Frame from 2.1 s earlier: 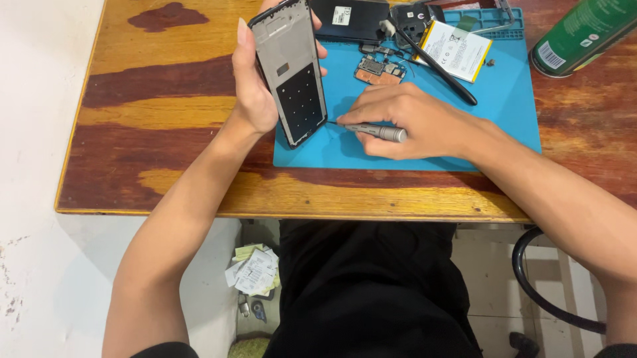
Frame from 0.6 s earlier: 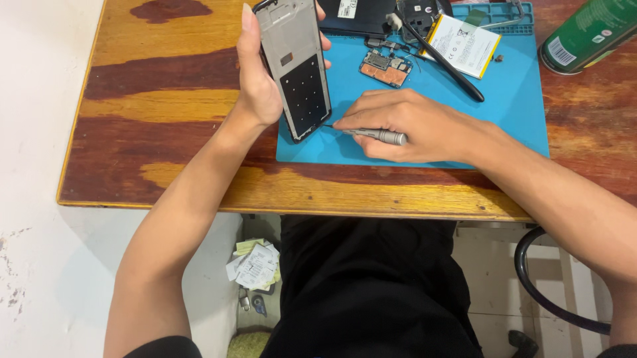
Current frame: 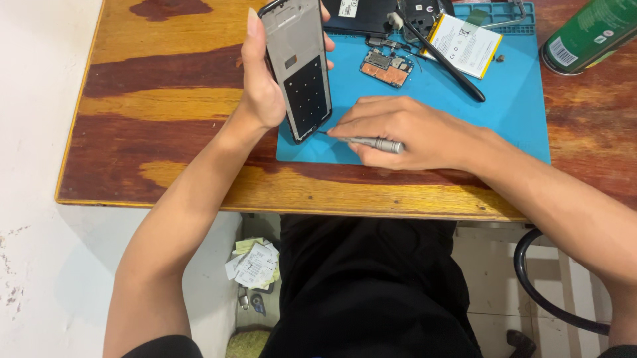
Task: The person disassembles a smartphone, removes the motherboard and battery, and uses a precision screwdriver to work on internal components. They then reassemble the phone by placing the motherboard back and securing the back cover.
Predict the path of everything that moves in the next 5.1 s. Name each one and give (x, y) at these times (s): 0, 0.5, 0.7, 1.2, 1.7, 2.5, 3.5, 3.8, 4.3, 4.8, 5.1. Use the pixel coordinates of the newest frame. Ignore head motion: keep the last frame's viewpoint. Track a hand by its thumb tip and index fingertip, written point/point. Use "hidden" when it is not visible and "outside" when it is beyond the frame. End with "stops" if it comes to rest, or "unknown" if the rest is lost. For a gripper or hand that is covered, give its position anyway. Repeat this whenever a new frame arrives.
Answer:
silver precision screwdriver: (369, 142) (364, 149) (364, 150) (364, 149) (351, 158) (357, 147) (354, 139) (355, 129) (359, 134) (363, 124) (359, 136)
left hand: (243, 21)/(321, 26) (248, 28)/(324, 28) (248, 26)/(323, 30) (249, 26)/(324, 30) (241, 25)/(321, 26) (246, 25)/(323, 31) (245, 26)/(322, 28) (248, 28)/(322, 26) (254, 32)/(323, 27) (252, 29)/(325, 31) (256, 35)/(326, 27)
right hand: (357, 151)/(331, 134) (351, 158)/(325, 143) (352, 157)/(325, 141) (351, 157)/(324, 142) (337, 166)/(314, 149) (343, 158)/(318, 142) (336, 146)/(311, 141) (330, 137)/(309, 136) (333, 139)/(313, 142) (337, 124)/(317, 127) (337, 139)/(318, 142)

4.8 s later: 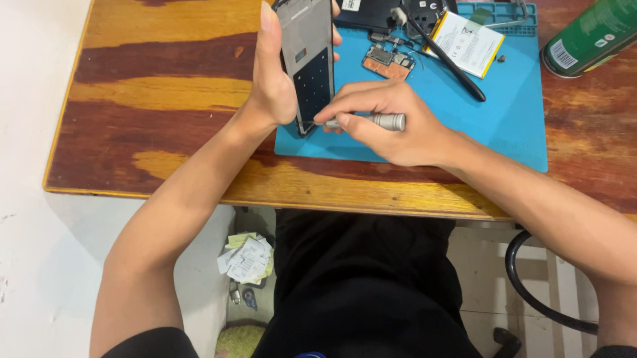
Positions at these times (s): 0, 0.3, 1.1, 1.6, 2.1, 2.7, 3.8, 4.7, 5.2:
gray phone midframe with black panel: (307, 60) (312, 61) (313, 61) (311, 61) (312, 59) (308, 63) (358, 52) (355, 100) (355, 106)
silver precision screwdriver: (368, 121) (363, 134) (367, 122) (364, 129) (368, 122) (390, 116) (453, 30) (402, 72) (405, 80)
left hand: (259, 21)/(331, 26) (263, 27)/(333, 22) (267, 28)/(336, 25) (263, 25)/(332, 21) (263, 23)/(331, 20) (251, 7)/(332, 12) (320, 17)/(333, 24) (327, 55)/(323, 53) (328, 138)/(332, 68)
right hand: (341, 121)/(321, 124) (341, 136)/(321, 139) (344, 122)/(325, 130) (344, 131)/(327, 133) (346, 126)/(327, 130) (361, 115)/(343, 110) (435, 16)/(436, 13) (383, 76)/(366, 56) (390, 86)/(374, 69)

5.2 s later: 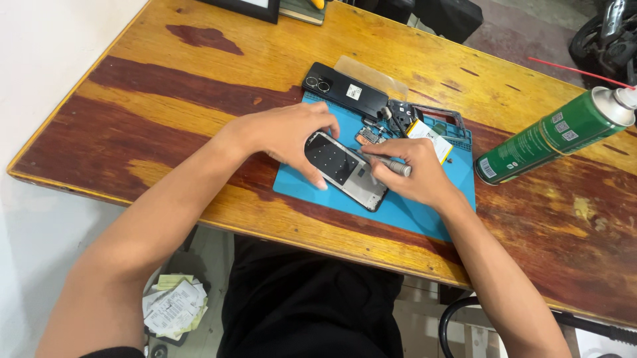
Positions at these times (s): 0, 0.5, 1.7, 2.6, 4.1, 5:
gray phone midframe with black panel: (344, 170) (347, 171) (348, 169) (344, 168) (348, 171) (327, 152)
silver precision screwdriver: (385, 163) (384, 164) (373, 157) (367, 163) (349, 158) (344, 170)
right hand: (374, 163)/(364, 149) (372, 167)/(364, 152) (357, 156)/(350, 148) (351, 162)/(346, 149) (334, 158)/(331, 144) (329, 169)/(325, 153)

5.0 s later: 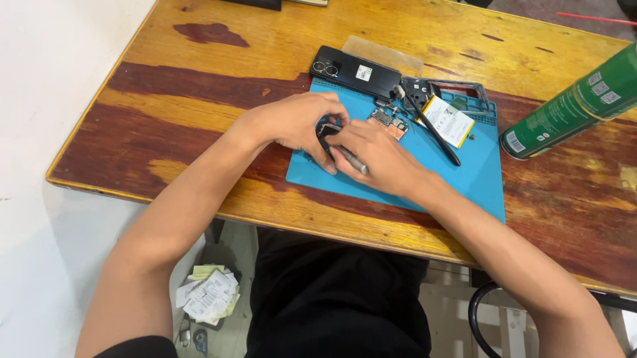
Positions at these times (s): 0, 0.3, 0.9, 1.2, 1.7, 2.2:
gray phone midframe with black panel: (333, 141) (358, 158) stops
silver precision screwdriver: (350, 158) (359, 145) (372, 152) stops
right hand: (335, 159)/(330, 143) (343, 147)/(338, 132) (356, 154)/(349, 136) stops

